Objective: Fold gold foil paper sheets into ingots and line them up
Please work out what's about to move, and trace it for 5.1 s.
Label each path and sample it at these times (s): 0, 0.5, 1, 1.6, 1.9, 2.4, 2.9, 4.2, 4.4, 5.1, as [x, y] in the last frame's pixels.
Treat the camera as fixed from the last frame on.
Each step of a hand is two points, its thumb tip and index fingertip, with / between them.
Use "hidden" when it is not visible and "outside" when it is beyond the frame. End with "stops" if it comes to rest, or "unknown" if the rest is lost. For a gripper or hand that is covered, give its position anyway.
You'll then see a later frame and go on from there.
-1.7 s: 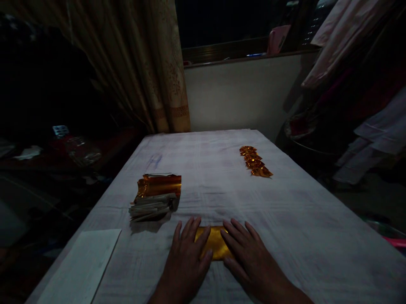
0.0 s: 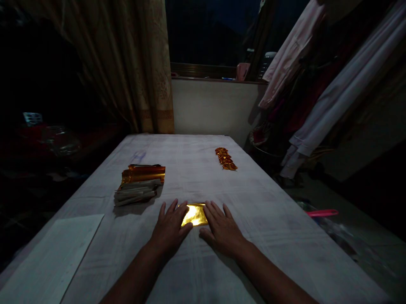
left hand: [186, 224]/[189, 208] [186, 225]/[189, 208] [190, 225]/[189, 215] [188, 219]/[187, 224] [188, 219]/[184, 224] [183, 215]/[181, 220] [182, 212]/[178, 219] [182, 212]/[176, 220] stops
right hand: [199, 229]/[201, 207] [192, 232]/[194, 209] [191, 224]/[194, 208] [196, 220]/[194, 221] [200, 219]/[201, 223] [206, 217]/[205, 219] [206, 213]/[208, 217] stops

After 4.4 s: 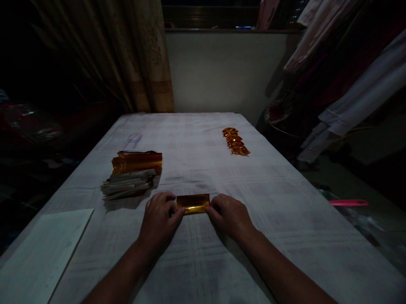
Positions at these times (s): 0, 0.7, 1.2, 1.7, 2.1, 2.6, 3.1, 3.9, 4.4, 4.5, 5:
left hand: [181, 207]/[175, 216] [180, 209]/[175, 216] [182, 209]/[175, 216] [181, 209]/[175, 217] [183, 217]/[182, 218] [184, 216]/[182, 220] [183, 213]/[182, 216] [182, 213]/[182, 215] [197, 233]/[201, 219] stops
right hand: [210, 207]/[213, 211] [211, 208]/[213, 212] [207, 209]/[208, 214] [207, 213]/[210, 217] [205, 211]/[206, 213] [207, 214]/[208, 216] [209, 211]/[210, 212] [209, 210]/[208, 211] [207, 209]/[208, 211] [207, 209]/[208, 210] [198, 227]/[196, 206]

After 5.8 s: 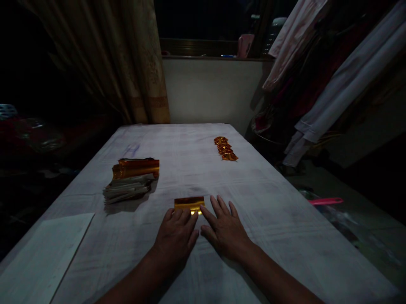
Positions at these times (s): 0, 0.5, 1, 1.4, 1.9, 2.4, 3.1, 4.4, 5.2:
gold foil paper sheet: [189, 205] [189, 206] [190, 206] [183, 206] [193, 183] [196, 185] [189, 193] stops
left hand: [196, 228]/[199, 215] [178, 231]/[183, 217] [176, 230]/[183, 217] [168, 229]/[175, 216] [186, 202]/[190, 194] [181, 197]/[184, 191] [180, 202]/[179, 205] [187, 203]/[192, 201] [166, 213]/[180, 206]
right hand: [200, 227]/[201, 207] [201, 227]/[201, 207] [187, 239]/[186, 215] [202, 235]/[202, 212] [191, 204]/[190, 189] [199, 202]/[199, 189] [203, 195]/[202, 197] [203, 193]/[200, 194] [203, 193]/[201, 194]

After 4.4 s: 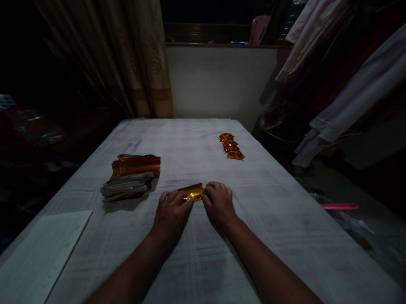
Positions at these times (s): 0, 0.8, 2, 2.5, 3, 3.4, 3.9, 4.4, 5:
gold foil paper sheet: [192, 193] [189, 194] [194, 209] [193, 210] [193, 211] [193, 223] [191, 227] [190, 225] [190, 222]
left hand: [188, 204]/[193, 202] [166, 214]/[181, 206] [183, 219]/[182, 223] [179, 216]/[178, 203] [179, 211]/[180, 214] [184, 215]/[182, 213] [173, 217]/[179, 215] [174, 213]/[180, 207] [174, 212]/[177, 199]
right hand: [205, 194]/[202, 194] [205, 194]/[203, 195] [211, 207]/[207, 199] [209, 213]/[204, 207] [206, 212]/[204, 207] [205, 213]/[206, 211] [210, 214]/[201, 201] [206, 212]/[195, 207] [206, 211]/[198, 197]

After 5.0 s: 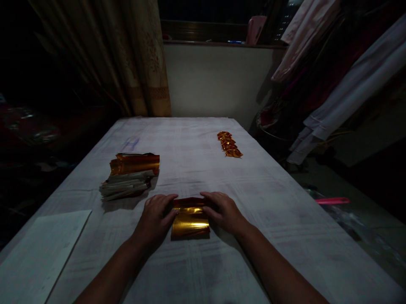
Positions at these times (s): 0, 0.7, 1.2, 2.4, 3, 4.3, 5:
left hand: [174, 210]/[177, 197] [178, 204]/[177, 203] [185, 205]/[190, 189] [189, 245]/[189, 241] [182, 233]/[178, 241] [201, 251]/[201, 230] [201, 249]/[201, 230]

